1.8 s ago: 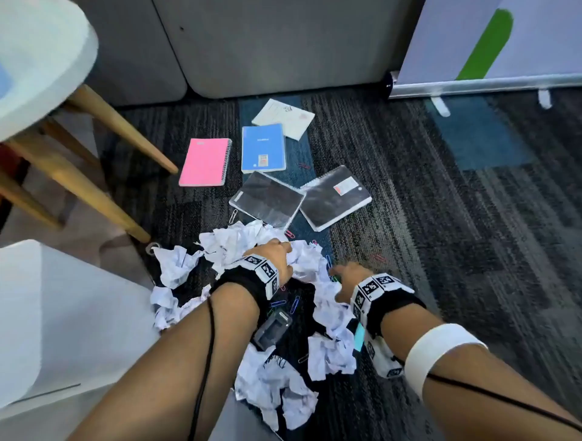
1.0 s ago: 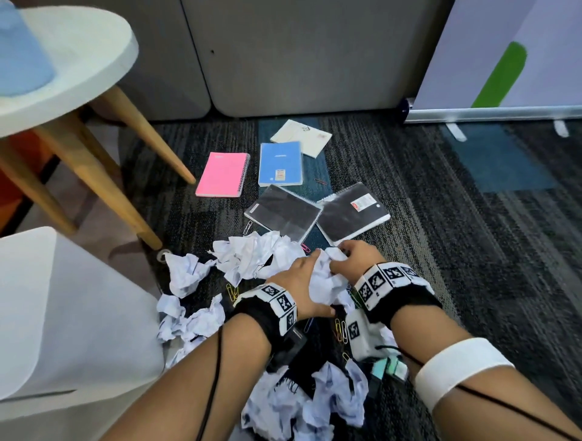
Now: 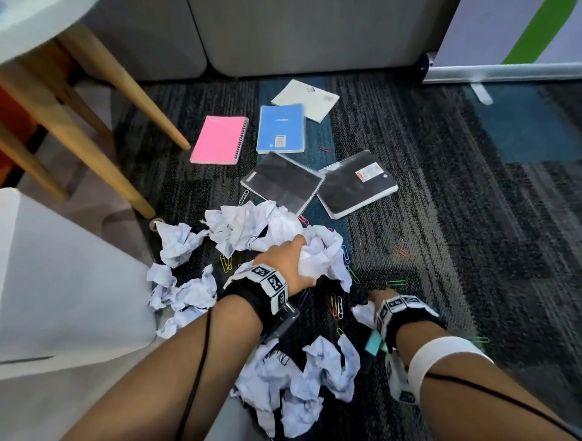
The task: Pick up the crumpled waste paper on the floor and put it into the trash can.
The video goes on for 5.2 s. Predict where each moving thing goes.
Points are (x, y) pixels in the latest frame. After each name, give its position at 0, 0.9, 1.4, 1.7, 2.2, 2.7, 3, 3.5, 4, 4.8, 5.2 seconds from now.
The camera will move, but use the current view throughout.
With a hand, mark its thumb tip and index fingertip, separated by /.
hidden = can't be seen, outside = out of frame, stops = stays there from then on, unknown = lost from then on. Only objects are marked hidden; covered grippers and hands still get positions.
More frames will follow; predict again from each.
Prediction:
crumpled white paper: (324, 255) (215, 185) outside outside hidden hidden hidden hidden hidden hidden hidden
crumpled white paper: (365, 315) (114, 169) outside outside outside hidden hidden hidden hidden hidden hidden
crumpled white paper: (280, 229) (280, 229) (280, 229) (280, 229) (280, 229) (280, 229) (280, 229) (280, 229) (280, 229) (272, 244) (232, 235)
crumpled white paper: hidden hidden hidden hidden hidden hidden hidden (297, 262) (308, 257) (310, 252) (283, 225)
left hand: (316, 280)/(303, 244) (223, 211)/(185, 170) outside outside outside outside (112, 237)/(74, 200) (250, 274)/(234, 241) (260, 304)/(263, 266) (268, 269)/(251, 244) (233, 252)/(212, 223)
right hand: (357, 324)/(368, 305) (271, 202)/(270, 173) (97, 201)/(90, 170) (21, 224)/(19, 184) outside outside (119, 211)/(119, 201) (279, 242)/(277, 231) (311, 256)/(307, 242) (315, 253)/(316, 244) (288, 221)/(299, 213)

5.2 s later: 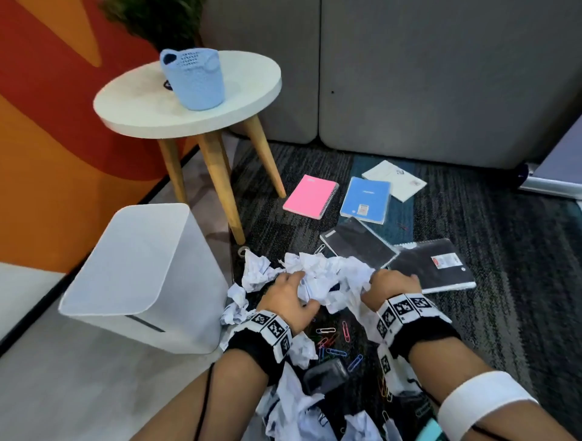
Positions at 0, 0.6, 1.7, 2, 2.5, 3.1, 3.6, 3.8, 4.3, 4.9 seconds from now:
crumpled white paper: (316, 282) (222, 214) (128, 292) (128, 292) hidden hidden hidden hidden hidden hidden
crumpled white paper: (356, 286) (302, 246) (134, 210) (131, 228) (151, 276) stops
crumpled white paper: (303, 350) (303, 350) (303, 350) (303, 350) (303, 350) (303, 350) (295, 341) (309, 352) (314, 294) (245, 220)
crumpled white paper: hidden hidden hidden hidden hidden (371, 328) (371, 328) (380, 319) (394, 307) (378, 320)
left hand: (315, 297)/(302, 267) (227, 235)/(207, 199) (141, 240)/(70, 185) (124, 250)/(88, 214) (206, 248)/(202, 229) (296, 326)/(297, 300) (304, 367)/(314, 340) (300, 353)/(309, 335) (312, 278)/(307, 270) (237, 214)/(227, 206)
right hand: (365, 284)/(375, 280) (306, 233)/(310, 219) (114, 215)/(115, 198) (123, 239)/(118, 222) (232, 234)/(228, 234) (355, 299)/(350, 293) (382, 315)/(376, 310) (378, 317)/(371, 311) (357, 301)/(353, 289) (386, 323)/(385, 293)

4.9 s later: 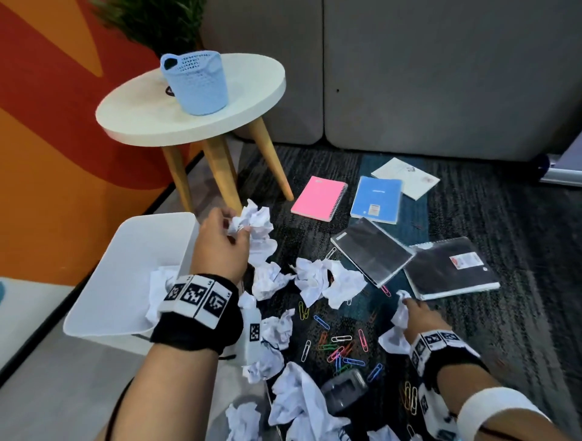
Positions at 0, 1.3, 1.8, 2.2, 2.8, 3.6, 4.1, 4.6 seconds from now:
crumpled white paper: (397, 327) (240, 227) (157, 215) (134, 233) (157, 284) stops
crumpled white paper: (301, 400) (301, 400) (301, 400) (301, 400) (301, 400) (294, 402) (309, 343) (301, 303)
left hand: (246, 222)/(236, 215) (130, 236)/(99, 204) (158, 224)/(128, 194) (130, 251)/(100, 241) (245, 252)/(238, 234) (280, 347)/(288, 331) (297, 332)/(311, 304) (305, 299)/(300, 280)
right hand: (407, 332)/(404, 299) (248, 201)/(249, 199) (138, 201)/(134, 198) (132, 233)/(118, 229) (278, 254)/(271, 253) (300, 392)/(306, 380) (324, 325)/(317, 317) (313, 293)/(312, 279)

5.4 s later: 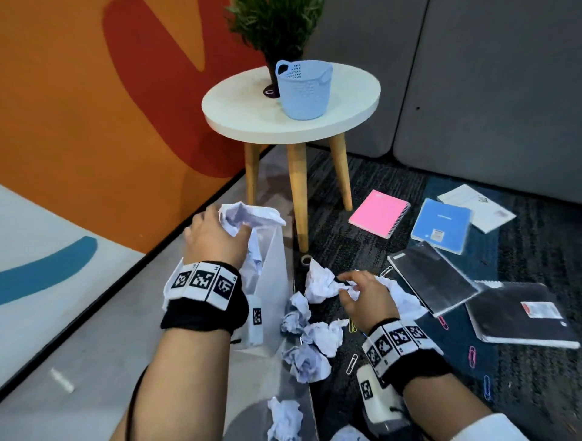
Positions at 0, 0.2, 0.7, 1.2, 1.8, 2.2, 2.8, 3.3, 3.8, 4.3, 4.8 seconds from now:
crumpled white paper: (247, 225) (244, 231) (227, 249) stops
crumpled white paper: (325, 336) (325, 336) (325, 336) (325, 339) (339, 302) (324, 251) (249, 225) (250, 233) stops
crumpled white paper: (405, 300) (405, 300) (405, 300) (405, 300) (405, 300) (405, 300) (405, 300) (405, 300) (405, 300) (403, 305) (378, 241)
left hand: (243, 222)/(220, 204) (248, 223)/(229, 203) (334, 308)/(332, 292) (315, 333)/(315, 315) (353, 330)/(330, 274) (334, 258)/(313, 218) (257, 236)/(230, 201) (359, 276)/(349, 249) (363, 297)/(360, 275) (379, 321)/(373, 288) (375, 264)/(347, 225)
right hand: (341, 287)/(337, 277) (337, 287)/(332, 279) (370, 324)/(363, 312) (346, 351)/(326, 327) (352, 312)/(356, 301) (340, 262)/(347, 235) (336, 258)/(332, 240) (408, 281)/(400, 269) (411, 319)/(401, 291) (404, 317)/(404, 304) (376, 245)/(377, 236)

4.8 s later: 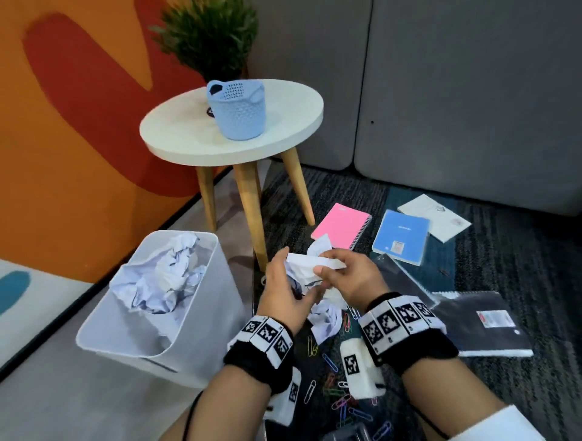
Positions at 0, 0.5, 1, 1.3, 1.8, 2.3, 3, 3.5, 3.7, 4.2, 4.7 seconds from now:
crumpled white paper: (309, 266) (184, 210) (103, 246) (143, 277) (171, 293) (191, 274) (177, 280) stops
crumpled white paper: (326, 319) (326, 319) (326, 319) (326, 319) (326, 319) (326, 319) (326, 319) (320, 309) (320, 311) (309, 307) (283, 267)
left hand: (315, 288)/(287, 248) (192, 230)/(156, 194) (120, 265)/(100, 235) (129, 273)/(139, 255) (155, 286)/(169, 274) (168, 275)/(184, 248) (284, 279)/(290, 263) (288, 317)/(294, 302) (290, 327)/(295, 310) (312, 340)/(298, 285) (296, 292)/(281, 266)
right hand: (313, 269)/(316, 258) (217, 225)/(218, 190) (136, 236)/(145, 234) (162, 267)/(171, 267) (181, 283)/(188, 274) (193, 285)/(193, 272) (310, 288)/(307, 281) (329, 333)/(319, 316) (331, 332)/(327, 324) (323, 308)/(322, 310) (296, 265)/(294, 260)

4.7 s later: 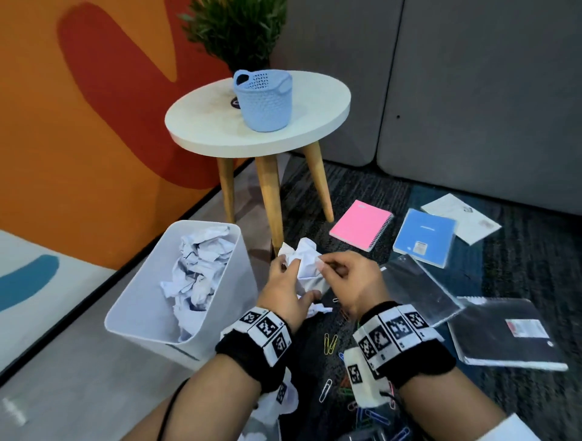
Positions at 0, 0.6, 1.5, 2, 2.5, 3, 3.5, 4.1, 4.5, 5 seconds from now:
crumpled white paper: (306, 264) (201, 216) (173, 298) (173, 298) (173, 298) (173, 298) (173, 298) hidden hidden hidden
crumpled white paper: (295, 298) (295, 298) (295, 298) (295, 298) (299, 303) (306, 288) (295, 255) (188, 223) (169, 266) (198, 271)
left hand: (319, 290)/(303, 262) (208, 234)/(192, 231) (257, 267)/(255, 246) (278, 333)/(278, 313) (270, 345)/(272, 329) (298, 339)/(278, 288) (304, 285)/(277, 252) (194, 234)/(139, 182) (164, 286)/(130, 245) (194, 278)/(193, 265)
right hand: (319, 262)/(317, 257) (268, 219)/(265, 209) (271, 274)/(270, 270) (303, 313)/(294, 300) (300, 331)/(289, 325) (309, 308)/(302, 307) (301, 278)/(286, 273) (253, 224)/(242, 205) (257, 272)/(250, 260) (263, 297)/(257, 293)

